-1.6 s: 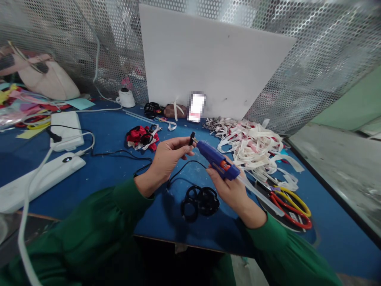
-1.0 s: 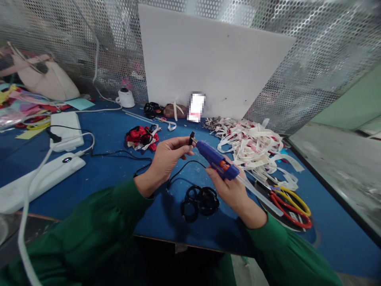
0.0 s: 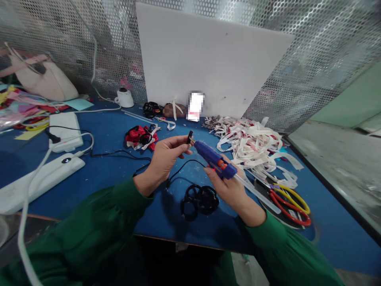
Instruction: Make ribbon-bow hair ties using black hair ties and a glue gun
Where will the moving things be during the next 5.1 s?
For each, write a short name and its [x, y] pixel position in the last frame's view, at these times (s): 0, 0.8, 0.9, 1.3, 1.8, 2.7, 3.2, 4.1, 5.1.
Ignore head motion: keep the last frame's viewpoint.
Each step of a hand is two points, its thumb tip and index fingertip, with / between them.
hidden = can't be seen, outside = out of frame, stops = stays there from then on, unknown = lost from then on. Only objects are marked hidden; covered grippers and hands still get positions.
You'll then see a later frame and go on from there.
blue glue gun: [215, 160] [217, 159] [217, 159] [216, 160] [220, 157] [223, 153] [222, 151] [227, 148] [208, 155]
left hand: [193, 144]/[193, 139] [192, 145]/[194, 140] [193, 145]/[194, 140] [192, 144]/[193, 139] [194, 143]/[192, 135] [192, 143]/[190, 134] [191, 144]/[192, 134] [188, 141]/[186, 137] [191, 146]/[191, 143]
right hand: [203, 168]/[209, 169] [204, 167]/[210, 168] [204, 167]/[210, 167] [204, 168]/[210, 168] [210, 162]/[209, 168] [217, 155]/[210, 168] [218, 152]/[210, 167] [229, 143]/[219, 151] [225, 126]/[224, 130]

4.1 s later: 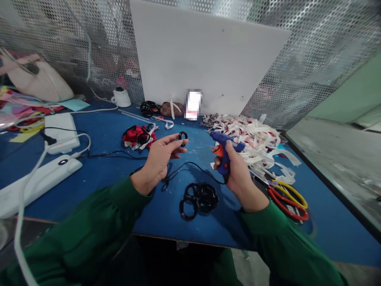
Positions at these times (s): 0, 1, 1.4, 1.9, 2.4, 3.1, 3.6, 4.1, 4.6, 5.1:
blue glue gun: [226, 146] [207, 153] [207, 153] [207, 153] [207, 153] [207, 153] hidden hidden hidden hidden
black hair tie: [183, 138] [188, 142] [188, 142] [188, 142] [186, 141] [194, 147] [190, 143] [193, 144] [198, 144] [199, 144]
white ribbon bow: hidden hidden hidden hidden [213, 110] [203, 151] [201, 147] [204, 147] [200, 151] [201, 151]
left hand: [186, 140]/[184, 136] [190, 145]/[189, 141] [189, 145]/[189, 142] [188, 145]/[188, 142] [187, 144]/[188, 141] [199, 154]/[196, 148] [196, 150]/[193, 144] [198, 151]/[196, 145] [201, 152]/[201, 148] [203, 154]/[202, 149]
right hand: [227, 141]/[218, 149] [224, 124]/[223, 128] [218, 122]/[216, 123] [217, 123]/[216, 124] [211, 107]/[212, 112] [201, 153]/[203, 141] [200, 149]/[203, 151] [204, 148]/[207, 150] [202, 150]/[205, 154] [202, 149]/[206, 154]

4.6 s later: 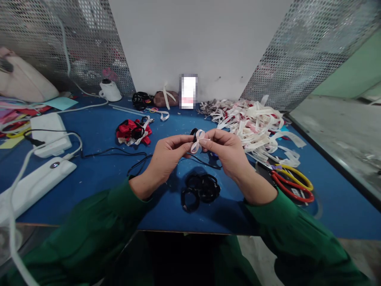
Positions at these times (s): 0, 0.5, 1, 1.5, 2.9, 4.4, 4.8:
left hand: [199, 143]/[198, 138] [201, 144]/[200, 139] [197, 143]/[199, 140] [200, 144]/[197, 142] [196, 142]/[193, 143] stops
right hand: [199, 141]/[203, 144] [199, 139]/[204, 144] [199, 140]/[204, 145] [197, 143]/[201, 147] [194, 144]/[197, 147] stops

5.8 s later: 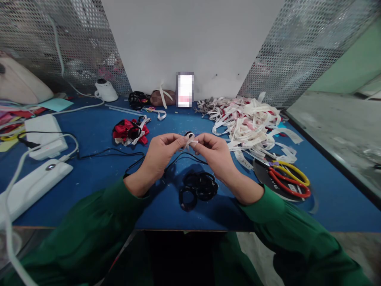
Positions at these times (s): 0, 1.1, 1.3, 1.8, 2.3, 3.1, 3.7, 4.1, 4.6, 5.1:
black hair tie: [189, 135] [189, 135] [189, 135] [188, 135] [189, 137] [189, 136] [187, 135] [163, 116] [137, 133] [133, 133]
white ribbon bow: [190, 141] [188, 141] [190, 140] [189, 140] [189, 141] [187, 142] [187, 139] [166, 121] [138, 127] [134, 127]
left hand: [192, 138]/[189, 144] [188, 135]/[187, 144] [192, 139]/[189, 144] [191, 143]/[187, 144] [191, 139]/[189, 145] [190, 136]/[188, 146] [190, 144]/[187, 145] [165, 124]/[165, 124] [137, 124]/[134, 124] [143, 130]/[142, 125]

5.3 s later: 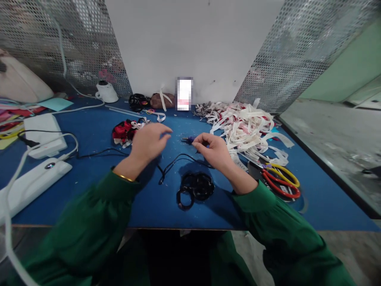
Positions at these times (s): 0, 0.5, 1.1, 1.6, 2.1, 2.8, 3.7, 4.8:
blue glue gun: [192, 141] [202, 144] [203, 140] [219, 122] [219, 127] [209, 132] [230, 122] [224, 130]
black hair tie: hidden hidden hidden hidden [197, 149] [192, 148] [208, 136] [190, 142]
small bunch of black hair ties: hidden hidden [195, 172] [187, 162] [199, 165] [195, 157] [199, 180] [199, 183]
left hand: [167, 137]/[171, 134] [201, 183]/[191, 179] [192, 162]/[190, 167] [191, 146]/[190, 150] [199, 154]/[194, 158] [196, 157]/[191, 151] [202, 185]/[205, 174] [188, 143]/[191, 142]
right hand: [195, 144]/[195, 147] [205, 143]/[209, 146] [202, 141]/[205, 145] [212, 131]/[213, 130] [207, 137]/[208, 136] [194, 148]/[197, 141] [212, 134]/[217, 128] [214, 137]/[210, 136]

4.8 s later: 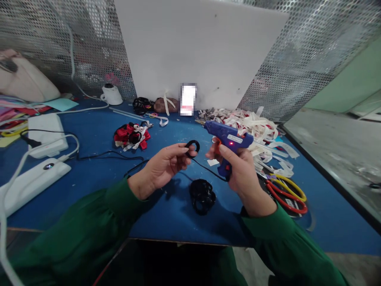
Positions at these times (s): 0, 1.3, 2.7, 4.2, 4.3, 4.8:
blue glue gun: [229, 139] [215, 158] stops
black hair tie: [192, 149] [184, 136] stops
left hand: [191, 150]/[194, 148] [187, 144]/[187, 138] stops
right hand: [218, 145]/[213, 144] [202, 166]/[206, 164] stops

